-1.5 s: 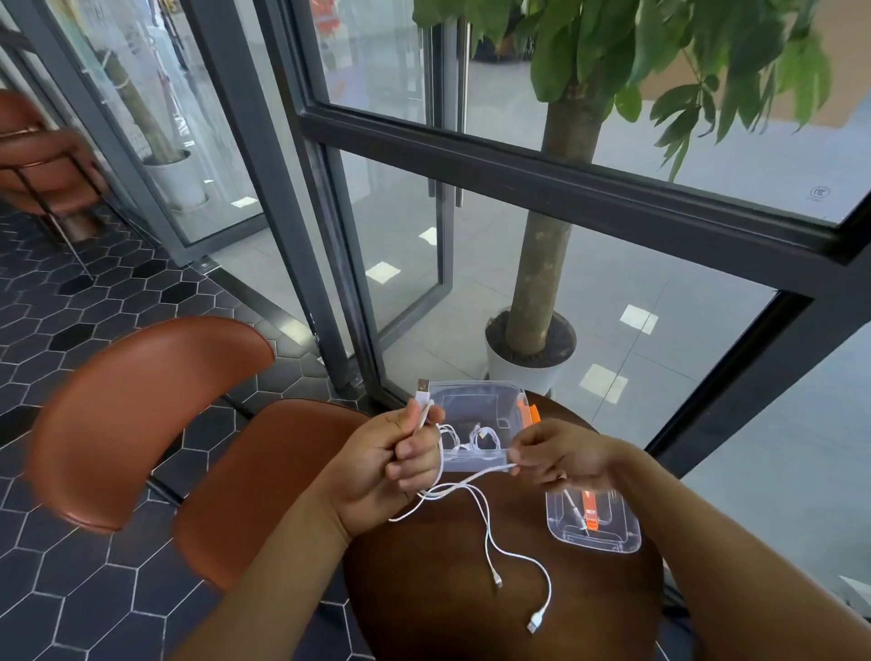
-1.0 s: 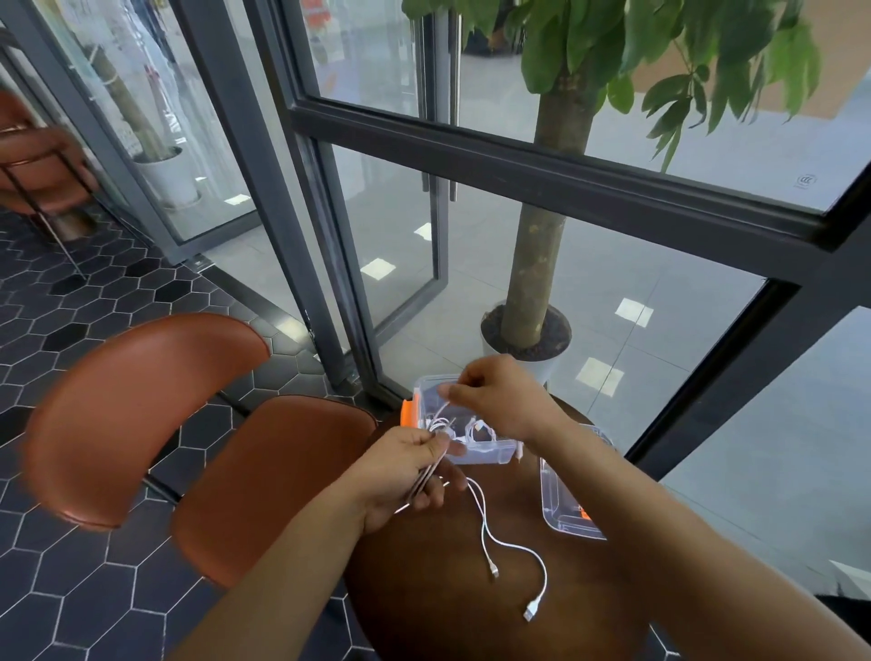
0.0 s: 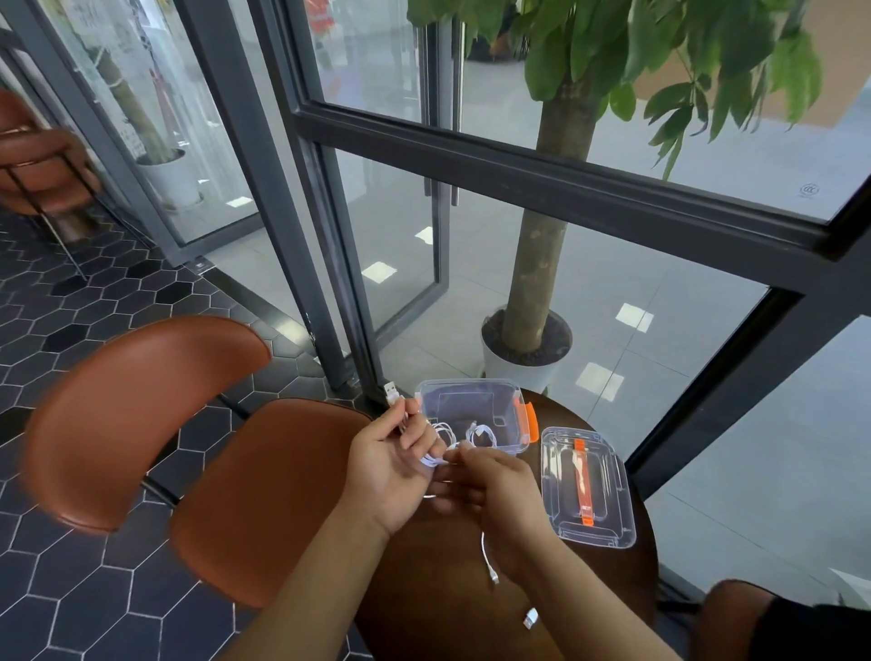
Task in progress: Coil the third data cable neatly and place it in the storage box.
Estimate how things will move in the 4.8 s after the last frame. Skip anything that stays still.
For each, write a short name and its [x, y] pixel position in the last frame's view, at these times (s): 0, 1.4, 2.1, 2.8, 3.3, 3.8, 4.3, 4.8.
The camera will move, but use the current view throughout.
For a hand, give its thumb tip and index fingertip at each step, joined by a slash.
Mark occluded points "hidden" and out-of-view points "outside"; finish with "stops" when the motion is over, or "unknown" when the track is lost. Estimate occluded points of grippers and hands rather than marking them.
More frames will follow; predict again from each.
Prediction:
white data cable: [427, 457] [454, 442] [466, 447] [465, 419] [475, 435] [476, 456] [483, 464] [479, 469]
left hand: [410, 400]/[419, 411] [434, 429]/[446, 437] [449, 428]/[461, 436] [444, 415]/[454, 420] [452, 423]/[459, 431] [463, 444]/[459, 462] [473, 452]/[477, 453] [467, 454]/[476, 458]
right hand: [455, 449]/[442, 463] [492, 428]/[481, 435] [490, 436]/[479, 413] [525, 419]/[511, 423] [494, 413]/[476, 426] [489, 447]/[503, 442] [482, 442]/[485, 436] [484, 462]/[491, 448]

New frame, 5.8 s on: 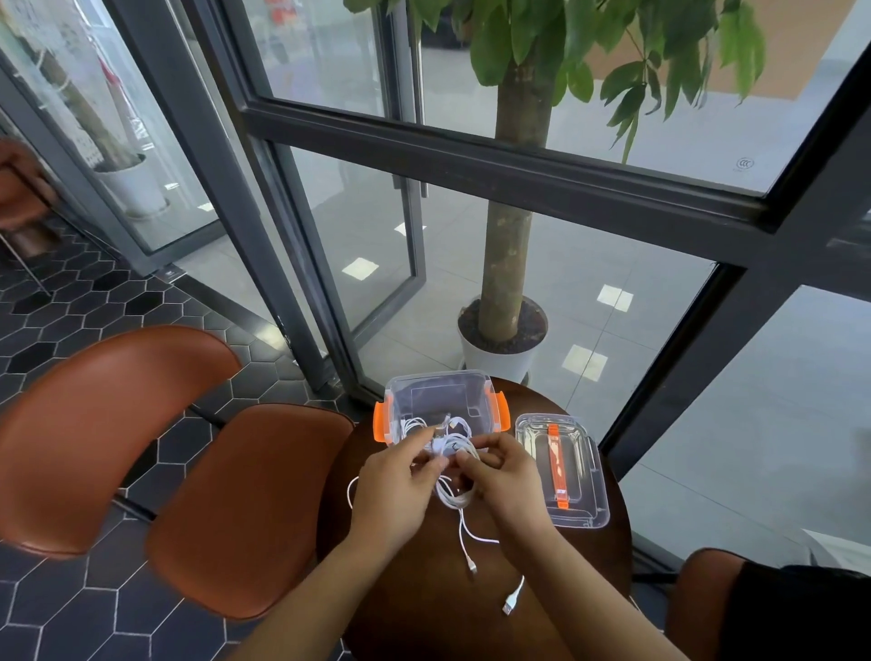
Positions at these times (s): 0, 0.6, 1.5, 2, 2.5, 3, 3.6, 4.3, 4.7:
white data cable: [455, 469] [456, 469] [450, 485] [448, 492] [450, 499] [459, 491] [453, 481] [456, 493] [460, 470]
left hand: [442, 453]/[435, 419] [437, 442]/[449, 416] [448, 476]/[445, 458] [443, 479]/[441, 467] [440, 472]/[442, 466] [451, 472]/[445, 461] [442, 464]/[440, 458] [451, 483]/[452, 456] [452, 459]/[446, 452]
right hand: [461, 453]/[468, 446] [462, 446]/[469, 443] [452, 473]/[469, 463] [458, 478]/[462, 473] [459, 503]/[465, 473] [469, 489]/[480, 480] [464, 476]/[482, 468] [461, 487]/[458, 465] [461, 457]/[472, 448]

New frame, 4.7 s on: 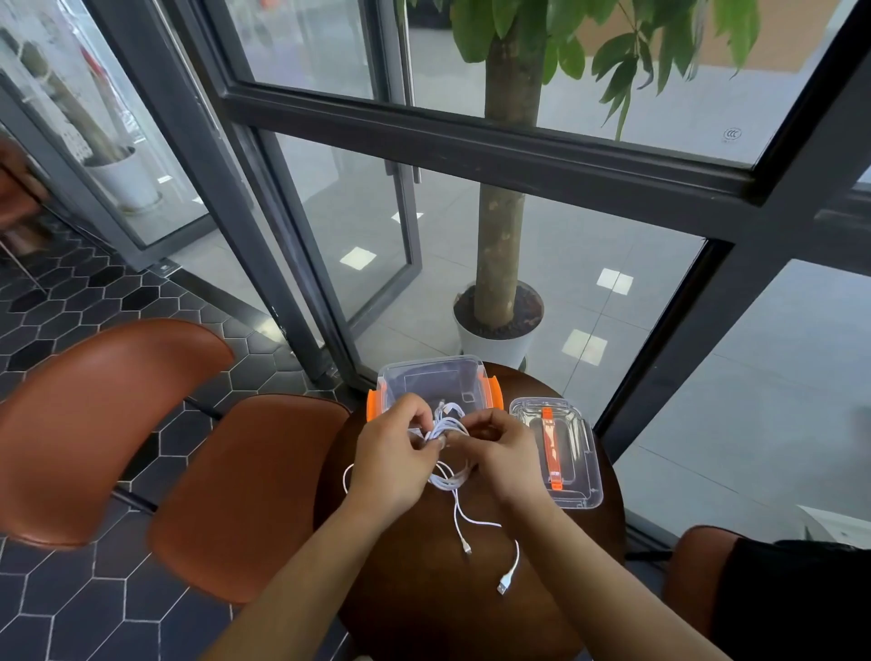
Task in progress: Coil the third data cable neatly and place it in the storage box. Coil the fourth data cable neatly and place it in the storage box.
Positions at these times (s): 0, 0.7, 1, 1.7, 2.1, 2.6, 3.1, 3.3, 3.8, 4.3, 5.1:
white data cable: [446, 452] [449, 447] [448, 446] [468, 435] [451, 417] [435, 398] [426, 394] [424, 398] [409, 409] [407, 418] [408, 417]
left hand: [439, 442]/[430, 435] [445, 437]/[450, 420] [444, 444]/[443, 422] [433, 429]/[431, 416] [382, 421]/[383, 402] [401, 413]/[390, 386] [406, 410]/[387, 387] [397, 423]/[392, 396] [384, 415]/[391, 406] [387, 418]/[391, 407] [390, 427]/[389, 414]
right hand: [448, 441]/[458, 431] [457, 431]/[459, 419] [456, 450]/[457, 432] [490, 424]/[484, 431] [468, 410]/[463, 415] [447, 390]/[444, 397] [435, 385]/[433, 389] [432, 389]/[432, 395] [423, 395]/[423, 402] [423, 412]/[423, 411] [426, 390]/[421, 391]

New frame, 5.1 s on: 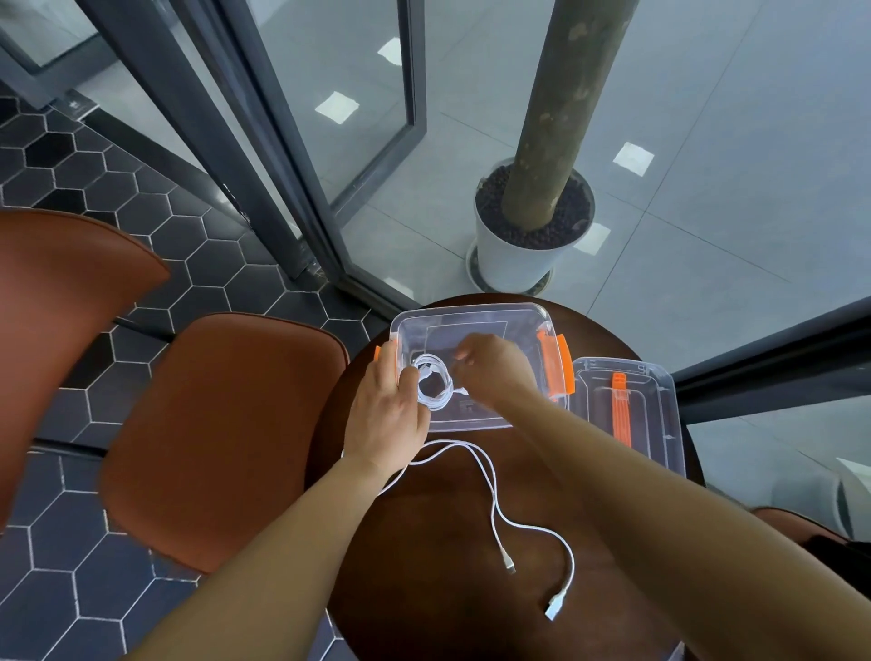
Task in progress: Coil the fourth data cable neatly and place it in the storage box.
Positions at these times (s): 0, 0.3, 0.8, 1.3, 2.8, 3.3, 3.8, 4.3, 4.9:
white data cable: [483, 463] [483, 463] [483, 463] [458, 451] [402, 552] [467, 533] [404, 545] [423, 530] [376, 529]
left hand: [409, 409]/[407, 388] [411, 413]/[402, 388] [459, 518]/[455, 490] [481, 528]/[486, 486] [268, 479]/[332, 506] [357, 565]/[408, 608] [324, 506]/[388, 516] [135, 450]/[157, 480] [89, 437]/[122, 446]
right hand: [464, 359]/[455, 356] [490, 371]/[483, 372] [526, 528]/[522, 536] [527, 554]/[521, 553] [405, 596]/[395, 617] [376, 463]/[421, 490] [346, 577]/[405, 559] [449, 544]/[463, 529] [410, 632]/[407, 637]

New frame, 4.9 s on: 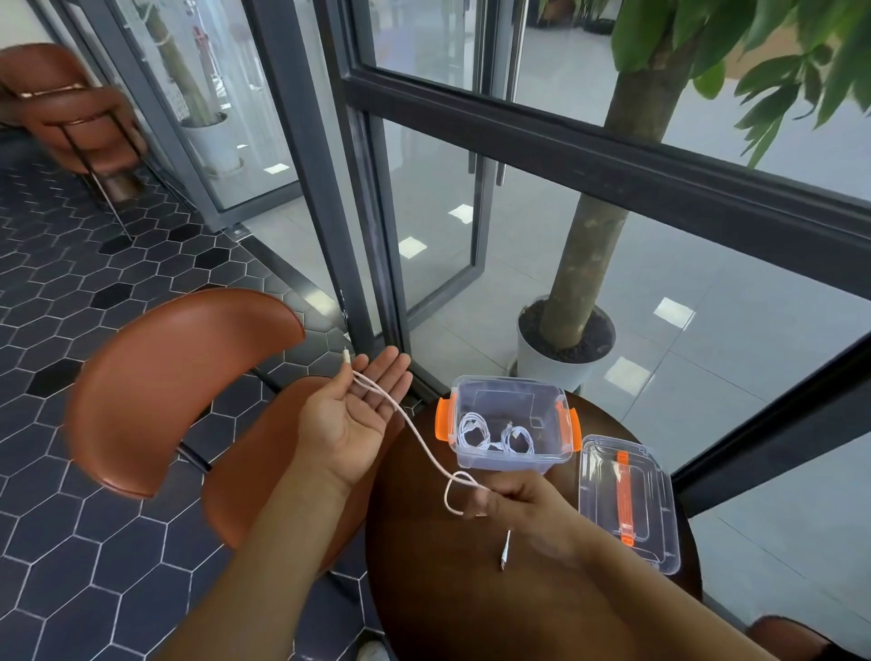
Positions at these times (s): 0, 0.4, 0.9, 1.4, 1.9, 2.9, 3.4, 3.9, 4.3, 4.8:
white data cable: [442, 470] [438, 475] [445, 486] [446, 501] [439, 482] [443, 499] [461, 494] [442, 477] [455, 489] [468, 504]
left hand: [352, 361]/[374, 360] [389, 385]/[410, 384] [448, 476]/[465, 501] [444, 465]/[466, 472] [411, 428]/[434, 427] [448, 465]/[471, 486] [454, 459]/[475, 463] [420, 423]/[435, 426] [448, 435]/[476, 453] [439, 424]/[505, 490]
right hand: [466, 484]/[460, 508] [458, 496]/[471, 525] [453, 425]/[460, 447] [459, 466]/[466, 471] [456, 515]/[457, 527] [474, 444]/[480, 471] [465, 470]/[460, 461] [478, 529]/[476, 545] [493, 477]/[504, 489] [474, 434]/[471, 447]

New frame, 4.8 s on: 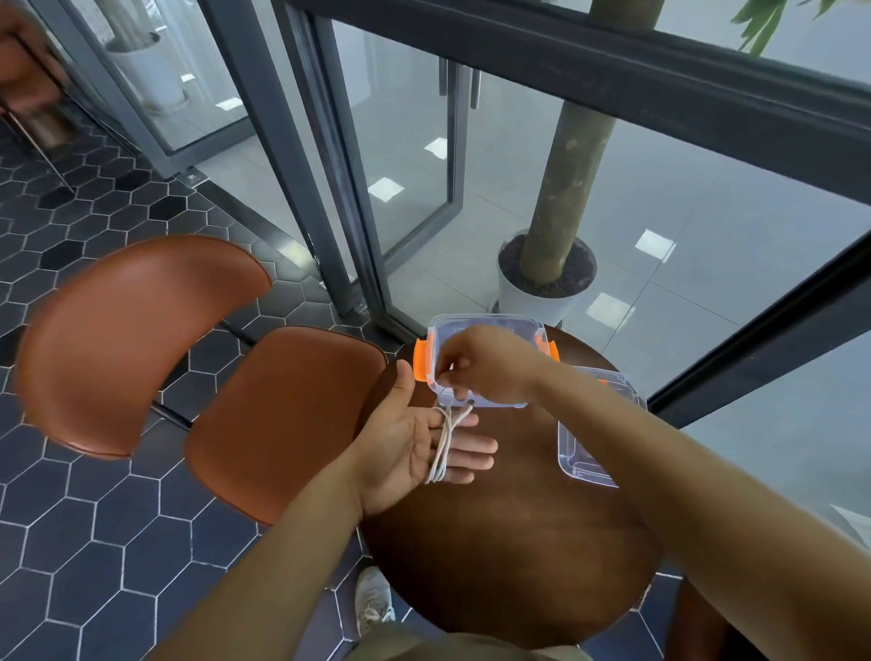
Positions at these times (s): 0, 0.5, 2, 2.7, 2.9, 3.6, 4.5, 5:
white data cable: [442, 442] [441, 408] [458, 415] [478, 409] [488, 416] [474, 426] [469, 391] [483, 410]
left hand: [408, 363]/[481, 426] [429, 354]/[464, 372] [442, 399]/[455, 408] [461, 402]/[474, 402] [473, 410]/[486, 413] [460, 421]/[476, 424] [446, 397]/[456, 398] [468, 407]/[472, 410]
right hand: [447, 372]/[444, 386] [461, 423]/[458, 424] [484, 411]/[474, 420] [522, 412]/[528, 399] [507, 428]/[496, 409] [487, 427]/[492, 393] [544, 388]/[543, 381] [497, 386]/[488, 392]

